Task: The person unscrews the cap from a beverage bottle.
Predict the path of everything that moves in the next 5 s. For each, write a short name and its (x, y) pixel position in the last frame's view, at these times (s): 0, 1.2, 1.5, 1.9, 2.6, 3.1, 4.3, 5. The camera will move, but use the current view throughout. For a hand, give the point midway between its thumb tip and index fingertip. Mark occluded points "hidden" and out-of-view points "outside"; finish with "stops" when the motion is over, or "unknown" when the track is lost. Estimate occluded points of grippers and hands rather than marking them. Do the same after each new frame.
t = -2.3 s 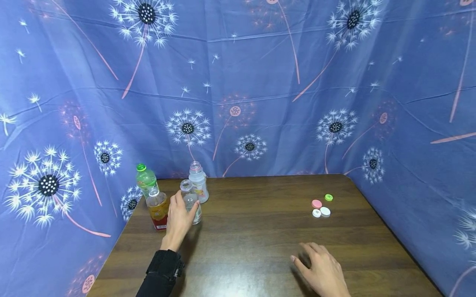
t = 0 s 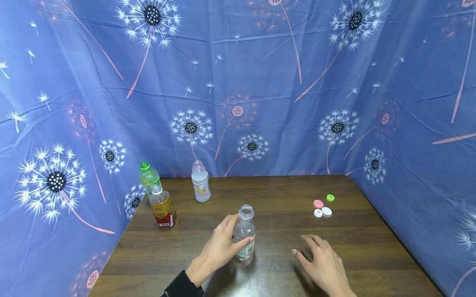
clear plastic bottle: (245, 237) (249, 247) stops
large white bottle cap: (326, 211) (326, 211) (326, 211) (326, 211) (326, 211) (325, 211) (318, 200) (297, 200)
left hand: (249, 230) (254, 246) stops
right hand: (300, 247) (304, 229) (308, 218) (314, 209) (328, 211) (328, 213) (319, 199) (298, 200)

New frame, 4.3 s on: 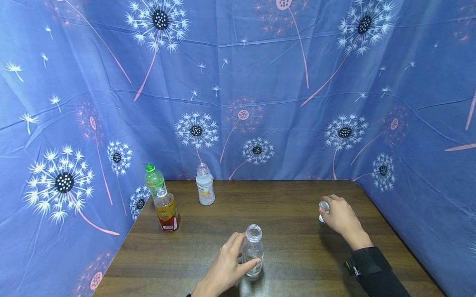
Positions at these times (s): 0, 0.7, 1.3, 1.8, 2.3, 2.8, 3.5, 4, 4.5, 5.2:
large white bottle cap: (324, 206) (302, 206) (277, 215) (259, 224) (252, 231) stops
right hand: (325, 205) (303, 205) (277, 216) (258, 227) (251, 235) (251, 236) (252, 235) (246, 233) (251, 241) (250, 237)

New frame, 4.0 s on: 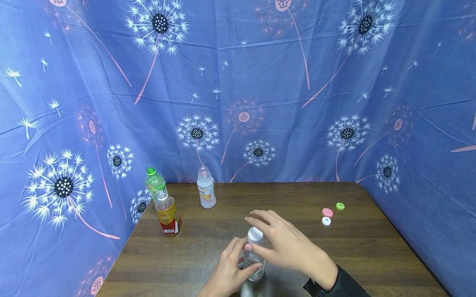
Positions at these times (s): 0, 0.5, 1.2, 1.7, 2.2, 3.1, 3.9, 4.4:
right hand: (247, 237) (252, 244) (251, 240) (249, 239) (256, 247) (251, 244) (249, 241) (248, 239)

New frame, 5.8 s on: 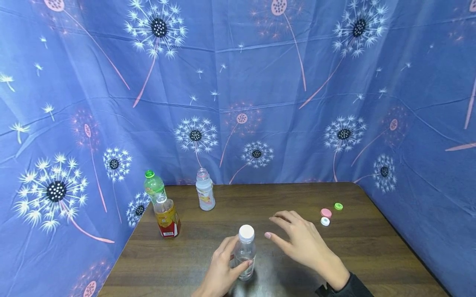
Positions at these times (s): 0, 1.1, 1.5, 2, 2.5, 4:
clear plastic bottle: (245, 255) (195, 239) (162, 237) (140, 239) (134, 245) (134, 244)
large white bottle cap: (246, 233) (188, 217) (152, 216) (127, 220) (121, 225) (124, 226)
left hand: (249, 251) (195, 235) (159, 234) (136, 238) (129, 243) (122, 235)
right hand: (269, 230) (331, 231) (341, 236) (350, 238) (355, 245) (353, 251)

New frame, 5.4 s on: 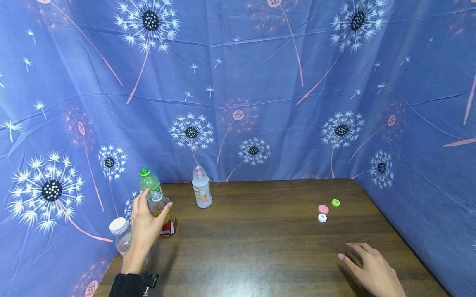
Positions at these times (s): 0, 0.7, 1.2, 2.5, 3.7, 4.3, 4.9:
bottle with red and yellow label: (164, 216) (164, 216) (163, 215) (194, 221) (230, 243) (244, 256) (246, 259)
left hand: (156, 198) (157, 200) (157, 206) (192, 211) (232, 232) (247, 247) (251, 252)
right hand: (346, 253) (346, 255) (345, 256) (339, 247) (325, 224) (321, 215) (320, 210)

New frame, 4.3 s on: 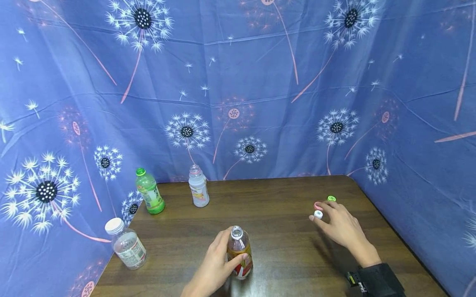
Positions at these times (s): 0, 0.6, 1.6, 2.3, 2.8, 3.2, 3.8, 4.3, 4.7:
small white bottle cap: (318, 214) (318, 214) (318, 214) (315, 213) (315, 212) (315, 207) (307, 201) (292, 197) (279, 197)
right hand: (316, 211) (315, 206) (316, 212) (319, 216) (319, 215) (317, 210) (308, 201) (294, 197) (281, 198)

